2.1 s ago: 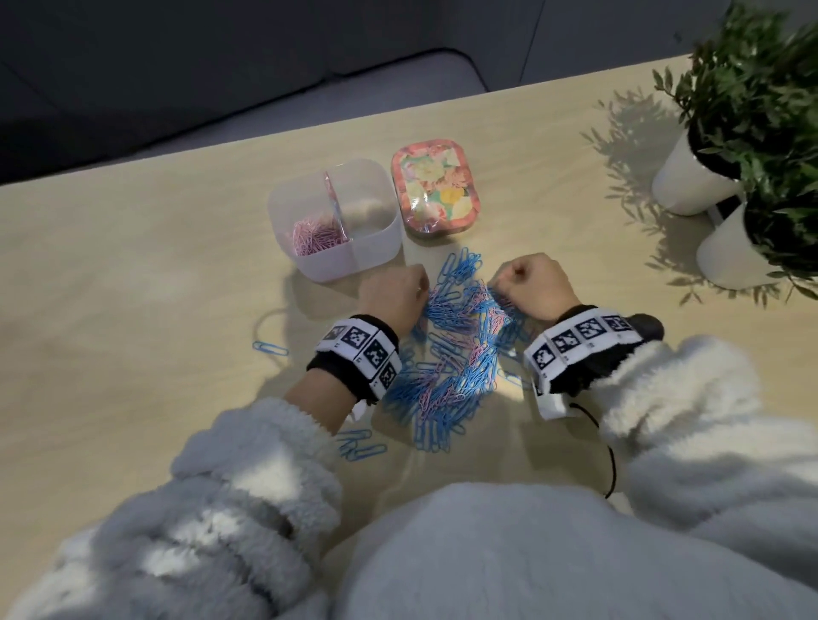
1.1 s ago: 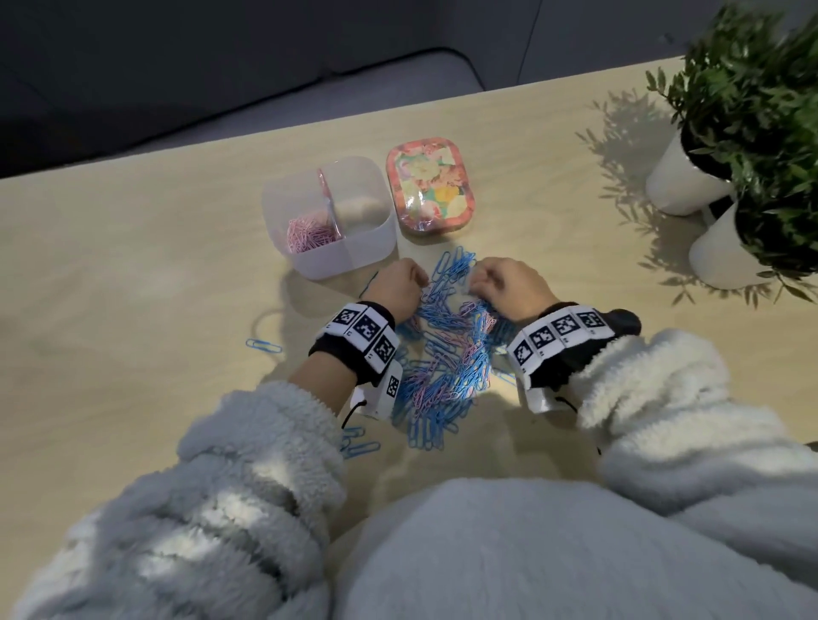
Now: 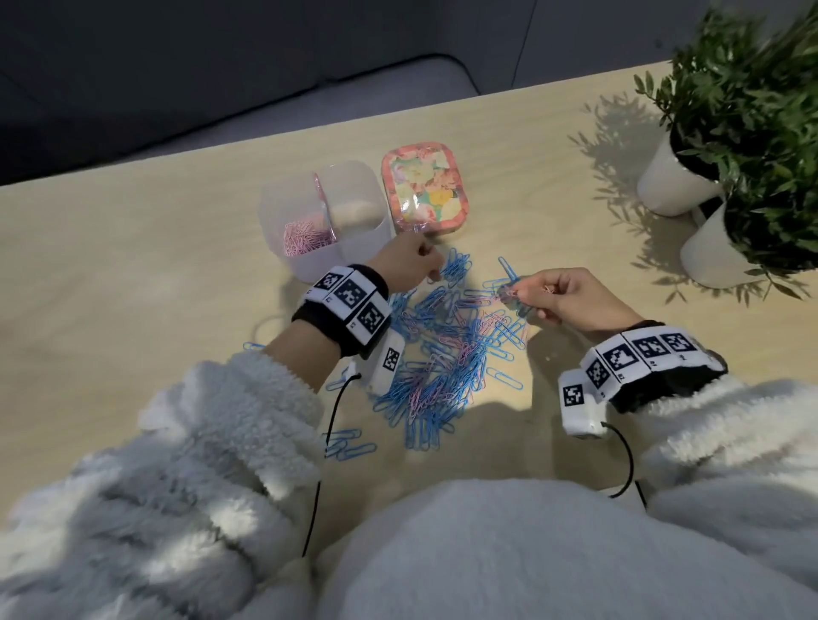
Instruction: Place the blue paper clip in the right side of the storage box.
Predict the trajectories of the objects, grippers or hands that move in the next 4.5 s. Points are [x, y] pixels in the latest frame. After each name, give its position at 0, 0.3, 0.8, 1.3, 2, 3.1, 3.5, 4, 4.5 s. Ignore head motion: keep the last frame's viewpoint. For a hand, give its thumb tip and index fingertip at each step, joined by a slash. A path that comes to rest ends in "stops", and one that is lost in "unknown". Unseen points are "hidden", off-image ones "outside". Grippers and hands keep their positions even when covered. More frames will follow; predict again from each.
bunch of pink paper clips: [510, 294] [549, 297] hidden hidden hidden hidden [539, 297] hidden hidden
left hand: [438, 254]/[437, 271] [469, 256]/[478, 266] [501, 239]/[496, 261] [465, 279]/[465, 276] [466, 259]/[466, 273] [455, 291]/[446, 293] [420, 279]/[430, 289] [440, 287]/[446, 304] [446, 303]/[438, 307]
right hand: [520, 295]/[511, 293] [557, 287]/[547, 291] [550, 261]/[566, 284] [511, 331]/[514, 326] [537, 298]/[538, 298] [494, 312]/[497, 315] [524, 276]/[524, 280] [485, 273]/[480, 284] [477, 284]/[481, 296]

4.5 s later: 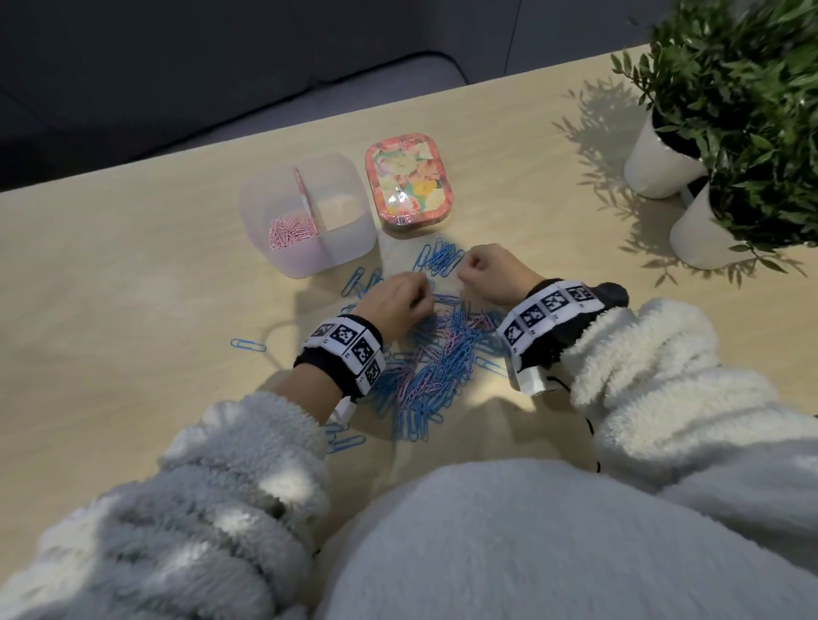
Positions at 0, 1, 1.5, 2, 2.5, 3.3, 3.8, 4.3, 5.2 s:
bunch of pink paper clips: hidden hidden hidden hidden hidden hidden hidden [468, 355] [489, 342]
pile of blue paper clips: [435, 346] [435, 346] [435, 346] [435, 346] [435, 346] [414, 338] [406, 339] [413, 336] [409, 331]
left hand: [432, 293]/[424, 298] [415, 277]/[408, 281] [277, 212]/[283, 210] [270, 221]/[290, 187] [290, 353]/[310, 345] [350, 361]/[350, 358] [344, 370]/[347, 363] [399, 385]/[394, 376] [433, 368]/[426, 362]
right hand: [463, 273]/[467, 286] [460, 286]/[461, 286] [455, 291]/[468, 291] [349, 215]/[338, 216] [286, 215]/[271, 212] [426, 371]/[420, 367] [414, 349]/[407, 351] [451, 325]/[456, 336] [476, 333]/[485, 340]

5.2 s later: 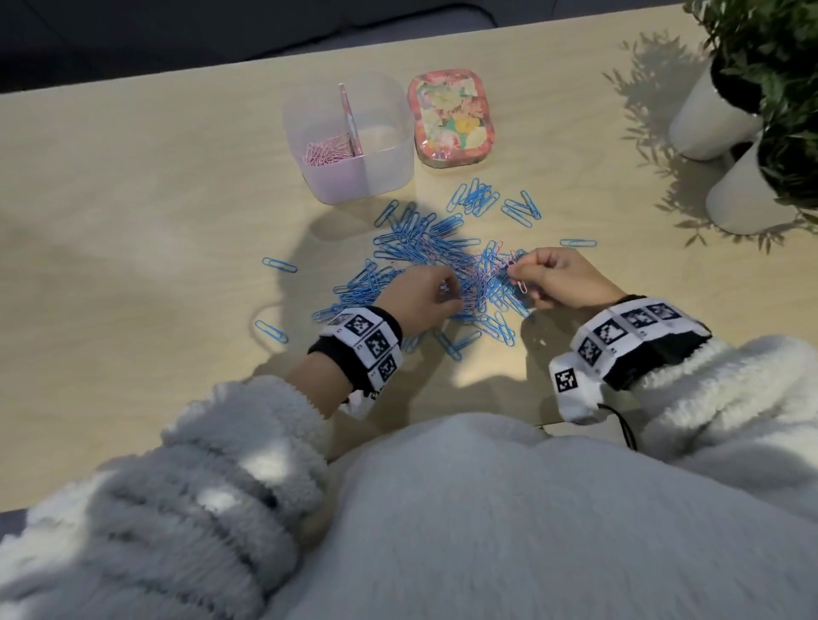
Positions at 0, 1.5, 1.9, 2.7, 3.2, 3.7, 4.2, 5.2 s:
bunch of pink paper clips: [520, 279] hidden [476, 267] [475, 261] [350, 124] [317, 148] hidden hidden
left hand: [461, 301]/[454, 296] [380, 222]/[382, 223] [334, 129]/[337, 143] [414, 291]/[423, 274] [392, 302]/[398, 298] [343, 281]/[352, 276] [332, 260]/[339, 269] [357, 238]/[376, 243]
right hand: [506, 271]/[516, 277] [476, 283]/[473, 288] [480, 260]/[488, 281] [466, 257]/[473, 266] [339, 103]/[327, 106] [387, 186]/[368, 195] [414, 288]/[410, 287] [414, 275]/[416, 277]

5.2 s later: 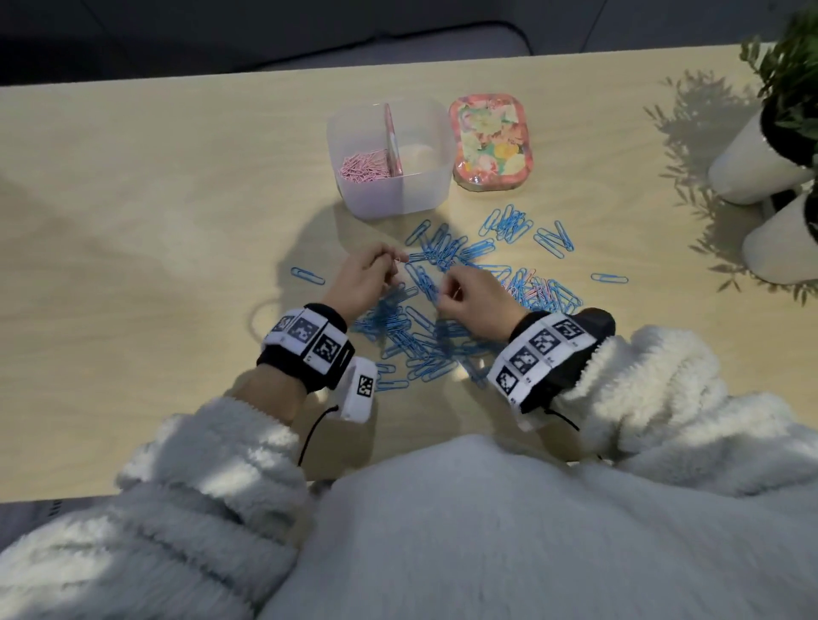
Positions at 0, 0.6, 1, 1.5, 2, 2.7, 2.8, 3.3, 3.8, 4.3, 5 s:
bunch of pink paper clips: hidden hidden hidden hidden hidden hidden hidden [558, 279] [560, 282] [561, 285] [525, 291]
left hand: [389, 256]/[408, 263] [436, 260]/[425, 257] [459, 267]/[455, 261] [463, 267]/[461, 258] [451, 262]/[447, 259] [479, 263]/[476, 278] [493, 280]/[476, 288] [467, 284]/[465, 280] [466, 280]/[462, 282] [505, 296]/[498, 304] [481, 318]/[467, 316]
right hand: [442, 298]/[445, 300] [474, 266]/[482, 271] [508, 258]/[503, 254] [492, 260]/[496, 262] [486, 267]/[486, 271] [531, 256]/[534, 277] [498, 298]/[500, 294] [554, 288]/[549, 284] [500, 315]/[504, 322] [566, 278]/[563, 270] [527, 301]/[535, 303]

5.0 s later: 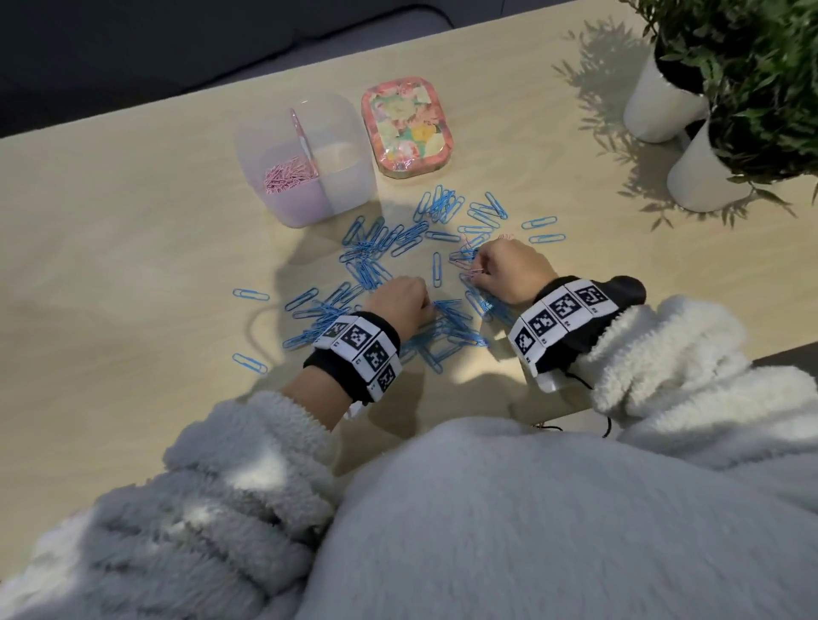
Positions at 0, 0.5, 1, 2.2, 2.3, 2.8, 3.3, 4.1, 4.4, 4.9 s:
bunch of pink paper clips: [469, 267] [385, 171] [284, 177] hidden hidden hidden hidden hidden hidden hidden
pile of blue paper clips: [409, 284] [409, 284] [409, 284] [419, 278] [415, 279] [413, 290] [415, 293] [452, 280] stops
left hand: [429, 302]/[417, 303] [384, 298]/[380, 306] [300, 218]/[298, 233] [454, 311]/[458, 306] [449, 307]/[450, 304] [432, 302]/[426, 302] [480, 329]/[477, 323] [451, 258]/[445, 274] [444, 291]/[441, 288] [458, 289]/[455, 282]
right hand: [472, 276]/[480, 277] [371, 158]/[373, 163] [301, 142]/[283, 127] [532, 296]/[522, 295] [532, 298]/[524, 298] [512, 299]/[505, 300] [521, 303]/[513, 307] [506, 264]/[488, 272] [503, 284]/[494, 280] [457, 261]/[464, 266]

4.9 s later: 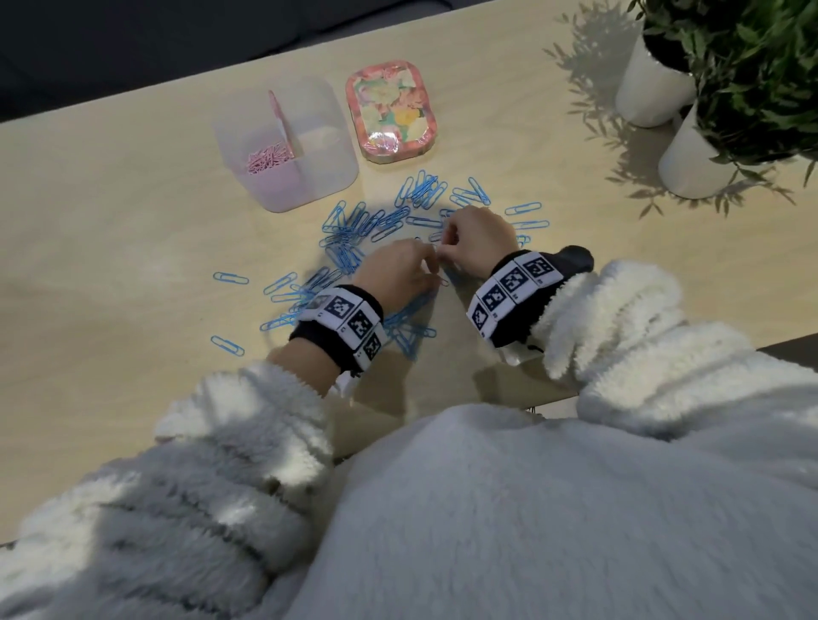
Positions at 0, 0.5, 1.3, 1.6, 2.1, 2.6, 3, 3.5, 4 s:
bunch of pink paper clips: [486, 228] [489, 226] [491, 228] [505, 230] [528, 234] [552, 238] [563, 244] [542, 234] [520, 225]
left hand: [436, 274]/[434, 268] [427, 232]/[428, 246] [440, 210]/[449, 206] [452, 216]/[451, 213] [454, 199]/[450, 206] [427, 194]/[411, 203] [430, 195]/[436, 203] [480, 276]/[471, 254] [399, 206]/[398, 209]
right hand: [437, 246]/[445, 251] [507, 214]/[495, 213] [491, 214]/[496, 219] [509, 204]/[509, 217] [478, 236]/[490, 244] [542, 219]/[538, 218] [527, 247]/[537, 257] [512, 265]/[515, 263] [525, 234]/[518, 251]

